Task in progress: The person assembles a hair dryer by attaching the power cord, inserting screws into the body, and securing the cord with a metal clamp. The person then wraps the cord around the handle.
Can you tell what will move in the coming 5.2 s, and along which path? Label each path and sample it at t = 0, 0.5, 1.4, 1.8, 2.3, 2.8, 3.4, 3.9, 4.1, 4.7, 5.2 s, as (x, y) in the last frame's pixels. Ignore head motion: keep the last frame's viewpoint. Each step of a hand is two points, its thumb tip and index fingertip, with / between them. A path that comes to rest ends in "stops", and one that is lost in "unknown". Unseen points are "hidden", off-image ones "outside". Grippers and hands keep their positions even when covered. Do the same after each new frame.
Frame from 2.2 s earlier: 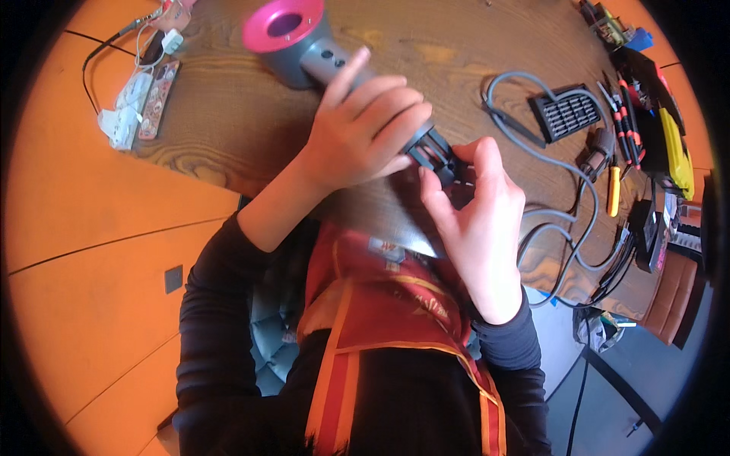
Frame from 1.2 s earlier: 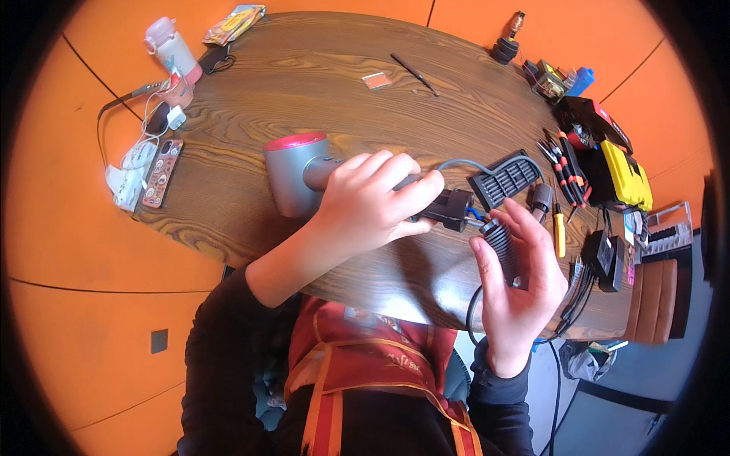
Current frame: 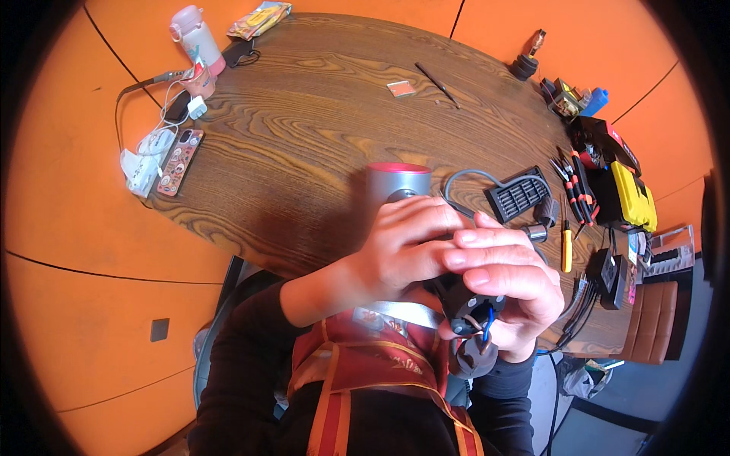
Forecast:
grey and pink hair dryer: (401, 194) (407, 198) (419, 198) (422, 203) (417, 191) (411, 221) (405, 237) (406, 241) (404, 243) (390, 250) (401, 229)
grey power cord: (472, 359) (472, 364) (485, 361) (475, 367) (477, 345) (477, 357) (471, 346) (486, 352) (486, 351) (502, 289) (503, 290)
left hand: (458, 318)/(466, 254) (465, 310)/(468, 256) (461, 359)/(510, 252) (449, 358)/(519, 296) (474, 298)/(505, 225) (480, 296)/(515, 262) (472, 304)/(500, 270) (480, 319)/(504, 283) (480, 318)/(505, 284) (439, 343)/(449, 296) (435, 262)/(456, 260)
right hand: (423, 340)/(460, 279) (428, 351)/(467, 295) (465, 313)/(490, 284) (457, 340)/(477, 304) (494, 314)/(534, 267) (529, 311)/(555, 272) (499, 313)/(515, 281) (493, 327)/(523, 301) (489, 331)/(522, 302) (472, 335)/(482, 328) (461, 325)/(485, 310)

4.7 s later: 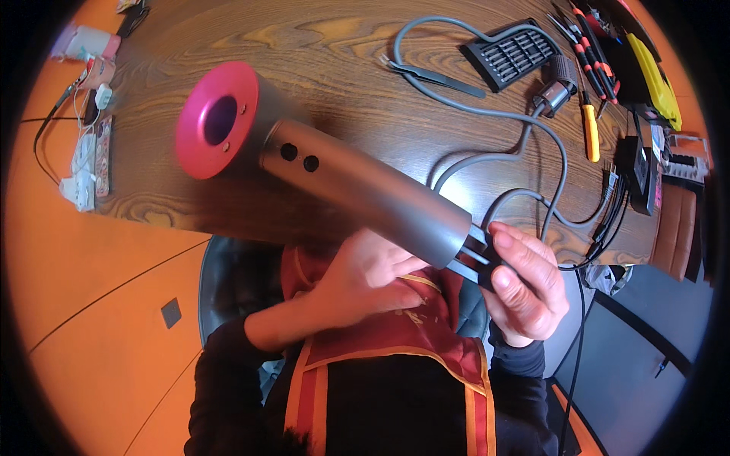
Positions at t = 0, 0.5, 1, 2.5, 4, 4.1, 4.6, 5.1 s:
grey and pink hair dryer: (319, 165) (325, 129) (314, 112) (273, 94) (260, 104) (249, 104) (240, 94) (265, 107)
grey power cord: (513, 193) (513, 201) (422, 266) (420, 241) (403, 248) (404, 251) (413, 258) (469, 211)
black curved tweezers: (439, 79) (439, 79) (439, 79) (449, 181) (459, 206) (453, 216) (448, 214) (478, 204)
left hand: (420, 300)/(432, 214) (389, 172)/(430, 157) (373, 144)/(406, 143) (402, 121)/(347, 110) (376, 152)/(367, 118) (365, 152)/(362, 118) (350, 145)/(370, 121) (394, 150)/(371, 105)
right hand: (473, 275)/(486, 270) (454, 260)/(489, 235) (456, 263)/(487, 210) (477, 195)/(467, 178) (509, 227)/(488, 194) (507, 239)/(480, 201) (511, 241)/(486, 204) (430, 195)/(458, 142)

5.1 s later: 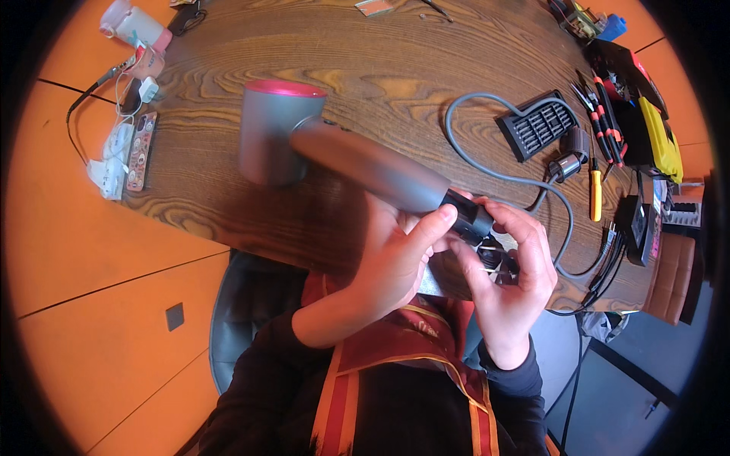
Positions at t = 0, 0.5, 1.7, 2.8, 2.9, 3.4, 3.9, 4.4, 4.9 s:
grey and pink hair dryer: (335, 152) (335, 153) (324, 147) (285, 143) (261, 132) (284, 121) (327, 147) (294, 75) (287, 74)
grey power cord: (493, 262) (477, 287) (499, 260) (466, 294) (450, 295) (440, 314) (446, 217) (436, 198) (430, 158)
black curved tweezers: (502, 258) hidden hidden (550, 277) (573, 274) (523, 266) (500, 191) (433, 63) (430, 69)
left hand: (441, 208)/(424, 166) (449, 224)/(425, 167) (422, 215)/(459, 201) (410, 186)/(404, 180) (395, 172)/(385, 166) (432, 216)/(398, 178) (421, 251)/(403, 236) (386, 142)/(364, 125) (379, 126)/(359, 118)
right hand: (462, 247)/(491, 208) (467, 237)/(486, 210) (465, 244)/(489, 220) (512, 323)/(548, 202) (583, 308)/(576, 201) (560, 234)/(526, 236) (505, 196)/(502, 156) (451, 75)/(449, 67) (475, 13)/(472, 9)

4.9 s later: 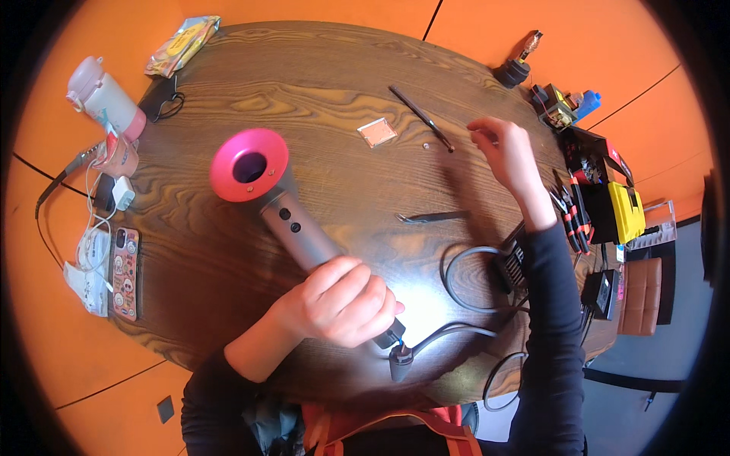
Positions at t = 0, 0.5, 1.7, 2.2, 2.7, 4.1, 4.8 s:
grey and pink hair dryer: (297, 231) (298, 237) (304, 249) (305, 226) (300, 215) (305, 224) (305, 240)
grey power cord: (445, 329) (422, 341) (431, 333) (436, 333) (432, 340) (438, 336) (435, 335)
dark precision screwdriver: (421, 116) (417, 110) (379, 123) (438, 124) (462, 291) (533, 309) (512, 324)
tiny metal screw: (425, 145) hidden (377, 141) (403, 147) (404, 267) (417, 267) (416, 290)
left hand: (396, 295)/(379, 292) (402, 302)/(378, 301) (400, 307)/(375, 311) (394, 293)/(380, 293) (394, 291)/(395, 273) (398, 298)/(410, 278) (403, 307)/(408, 289)
right hand: (473, 135)/(470, 128) (426, 117)/(417, 94) (380, 136)/(375, 128) (405, 149)/(404, 142) (410, 282)/(415, 275) (509, 300)/(587, 250) (509, 318)/(595, 285)

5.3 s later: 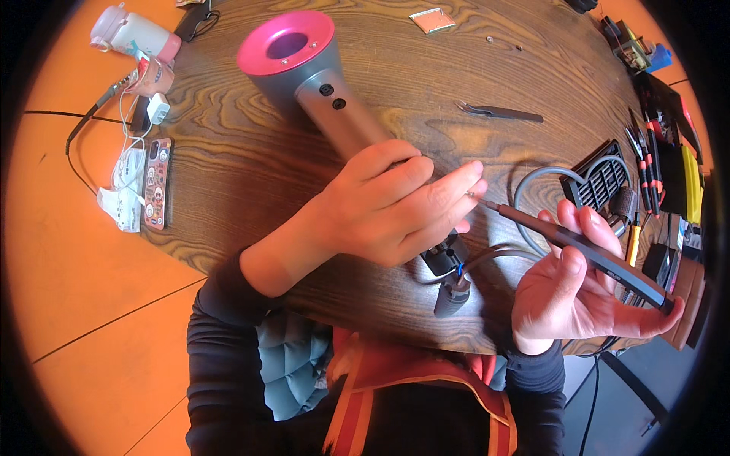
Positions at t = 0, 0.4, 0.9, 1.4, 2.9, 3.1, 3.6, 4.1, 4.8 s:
grey and pink hair dryer: (340, 114) (342, 115) (344, 113) (344, 114) (342, 114) (347, 109) (358, 111) (356, 111) (350, 109)
grey power cord: (490, 252) (494, 253) (494, 253) (492, 253) (472, 255) (482, 246) (445, 292) (481, 247) (489, 248)
dark precision screwdriver: (579, 247) (580, 243) (582, 246) (611, 242) (484, 150) (550, 167) (522, 241) (543, 206) (582, 279)
tiny metal screw: (472, 195) (475, 194) (475, 196) hidden hidden hidden (460, 238) (464, 247) (469, 259)
left hand: (455, 206)/(455, 194) (458, 212)/(457, 195) (461, 216)/(452, 198) (460, 217)/(446, 197) (447, 202)/(438, 193) (433, 200)/(436, 192) (435, 204)/(426, 196) (438, 202)/(434, 194) (439, 195)/(432, 193)
right hand: (564, 261)/(602, 221) (566, 260)/(606, 214) (557, 257)/(594, 214) (614, 255)/(668, 243) (473, 153)/(480, 144) (494, 162)/(498, 161) (454, 247)/(462, 227) (524, 210)/(537, 136) unknown

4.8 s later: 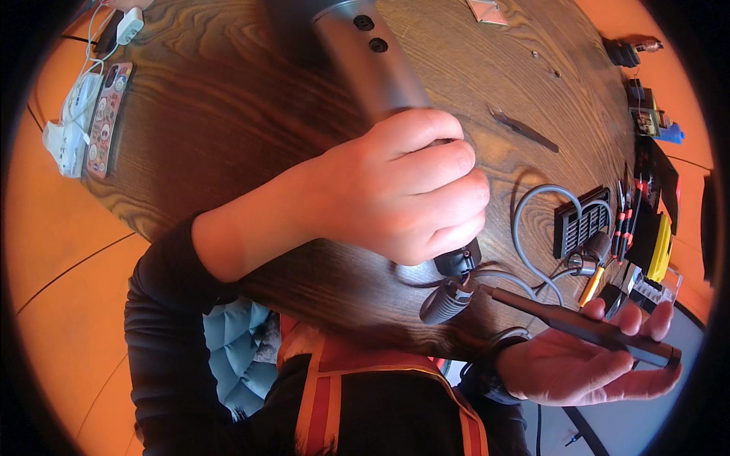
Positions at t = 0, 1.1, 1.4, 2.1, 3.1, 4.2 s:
grey power cord: (496, 274) (444, 305) (444, 305) (442, 303) (498, 273) (442, 303)
dark precision screwdriver: (579, 327) (573, 317) (572, 321) (576, 277) (580, 256) (569, 310)
tiny metal screw: (473, 280) (473, 264) (472, 263) (465, 262) hidden hidden
left hand: (453, 201)/(450, 199) (451, 200)/(447, 198) (451, 199)/(450, 199) (456, 195)/(461, 198) (480, 204)/(496, 219) (475, 202)/(493, 202)
right hand: (618, 379)/(674, 349) (620, 364)/(662, 359) (613, 370)/(656, 369) (635, 306)/(671, 276) (641, 275)/(665, 250) (608, 350)/(672, 330)

